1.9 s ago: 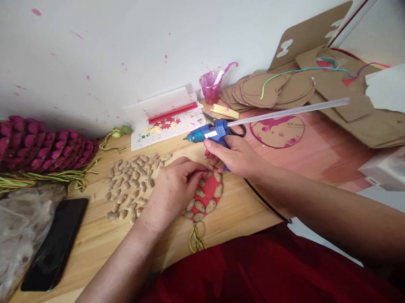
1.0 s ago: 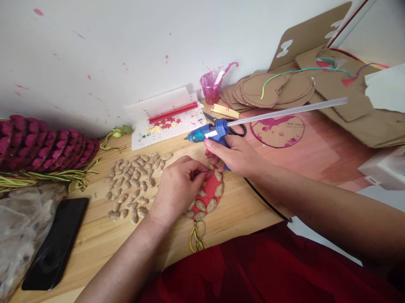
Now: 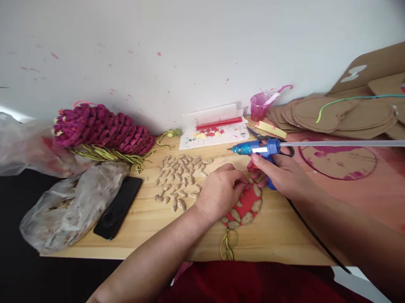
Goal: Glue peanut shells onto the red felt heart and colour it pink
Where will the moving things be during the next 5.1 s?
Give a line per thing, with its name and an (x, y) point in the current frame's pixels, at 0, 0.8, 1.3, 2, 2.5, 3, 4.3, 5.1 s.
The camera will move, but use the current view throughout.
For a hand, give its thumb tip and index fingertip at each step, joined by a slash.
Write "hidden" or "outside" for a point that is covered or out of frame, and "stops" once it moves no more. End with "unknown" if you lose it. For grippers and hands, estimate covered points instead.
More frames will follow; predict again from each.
left hand: (243, 184)/(249, 185) (243, 183)/(249, 186) (242, 184)/(248, 186) (242, 183)/(247, 186) (238, 178)/(245, 181) (242, 184)/(246, 186) (216, 215)/(223, 171) (229, 228)/(222, 187)
right hand: (249, 155)/(247, 163) (249, 154)/(250, 167) (250, 154)/(250, 166) (249, 154)/(250, 165) (252, 151)/(251, 162) (253, 150)/(251, 161) (253, 152)/(251, 162) (257, 148)/(255, 157)

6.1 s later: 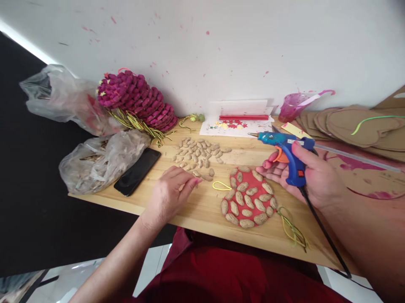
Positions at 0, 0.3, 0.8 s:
left hand: (198, 180)/(198, 183) (188, 170)/(187, 171) (214, 193)/(224, 184)

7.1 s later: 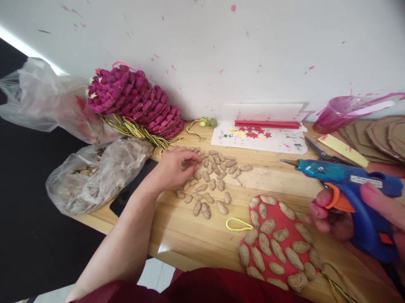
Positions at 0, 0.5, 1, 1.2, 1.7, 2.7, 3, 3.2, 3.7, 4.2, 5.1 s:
blue hot glue gun: hidden hidden (355, 179) (366, 178) (362, 178) (360, 179) (360, 180) (361, 179) (363, 180) (363, 180) (357, 177)
peanut shell half: hidden hidden (196, 165) (199, 164) (244, 192) (285, 218) (280, 206) (280, 205) (286, 213) (288, 221) (285, 218)
left hand: (195, 166)/(200, 163) (195, 166)/(197, 165) (196, 164)/(194, 163) (196, 163)/(195, 161) (237, 189)/(238, 188) (284, 215)/(284, 216) (279, 203)/(272, 201) (277, 204)/(275, 204) (281, 209)/(281, 210) (285, 218)/(287, 218) (282, 217)/(281, 219)

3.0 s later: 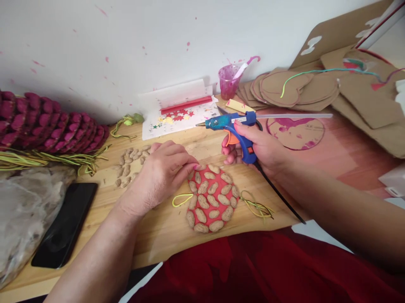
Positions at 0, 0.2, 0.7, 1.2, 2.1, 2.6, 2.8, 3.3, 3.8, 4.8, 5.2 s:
blue hot glue gun: (234, 125) (234, 124) (234, 124) (234, 124) (232, 123) (251, 126) (246, 140) (242, 142) stops
peanut shell half: (201, 167) (202, 167) (207, 171) (211, 176) (211, 175) (178, 139) stops
left hand: (197, 166)/(196, 167) (197, 167)/(200, 168) (201, 170)/(205, 170) (206, 174)/(211, 174) (208, 175)/(210, 177) (176, 142)/(177, 147) (178, 143)/(179, 150) stops
right hand: (230, 119)/(228, 143) (230, 118)/(228, 142) (230, 117)/(228, 143) (228, 117)/(225, 137) (229, 121)/(225, 145) (247, 135)/(233, 153) (237, 153)/(233, 166) (235, 153)/(235, 167) (233, 154)/(231, 165) stops

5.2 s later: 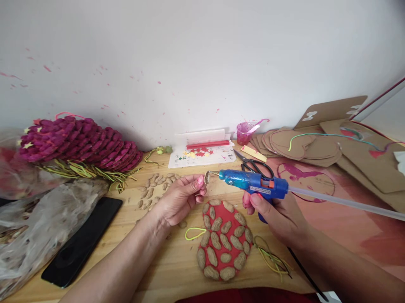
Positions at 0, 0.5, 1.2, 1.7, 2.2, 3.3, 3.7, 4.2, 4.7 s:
blue hot glue gun: (257, 186) (256, 186) (252, 192) (252, 191) (252, 191) (252, 189) (251, 190) (251, 171) (241, 180)
peanut shell half: (207, 178) (207, 177) (204, 175) (205, 175) (203, 174) (203, 175) (203, 175) (223, 207) (224, 210)
left hand: (207, 180)/(203, 187) (207, 180)/(203, 185) (205, 178)/(201, 181) (205, 179)/(201, 183) (204, 178)/(200, 181) (204, 178)/(200, 183) (205, 178)/(201, 182) (222, 204)/(226, 203) (221, 213)/(229, 212)
right hand: (251, 194)/(249, 204) (250, 195)/(246, 203) (247, 203)/(244, 209) (246, 202)/(246, 211) (246, 202)/(245, 211) (247, 199)/(249, 207) (247, 201)/(253, 213) (246, 172)/(244, 189) (234, 185)/(237, 197)

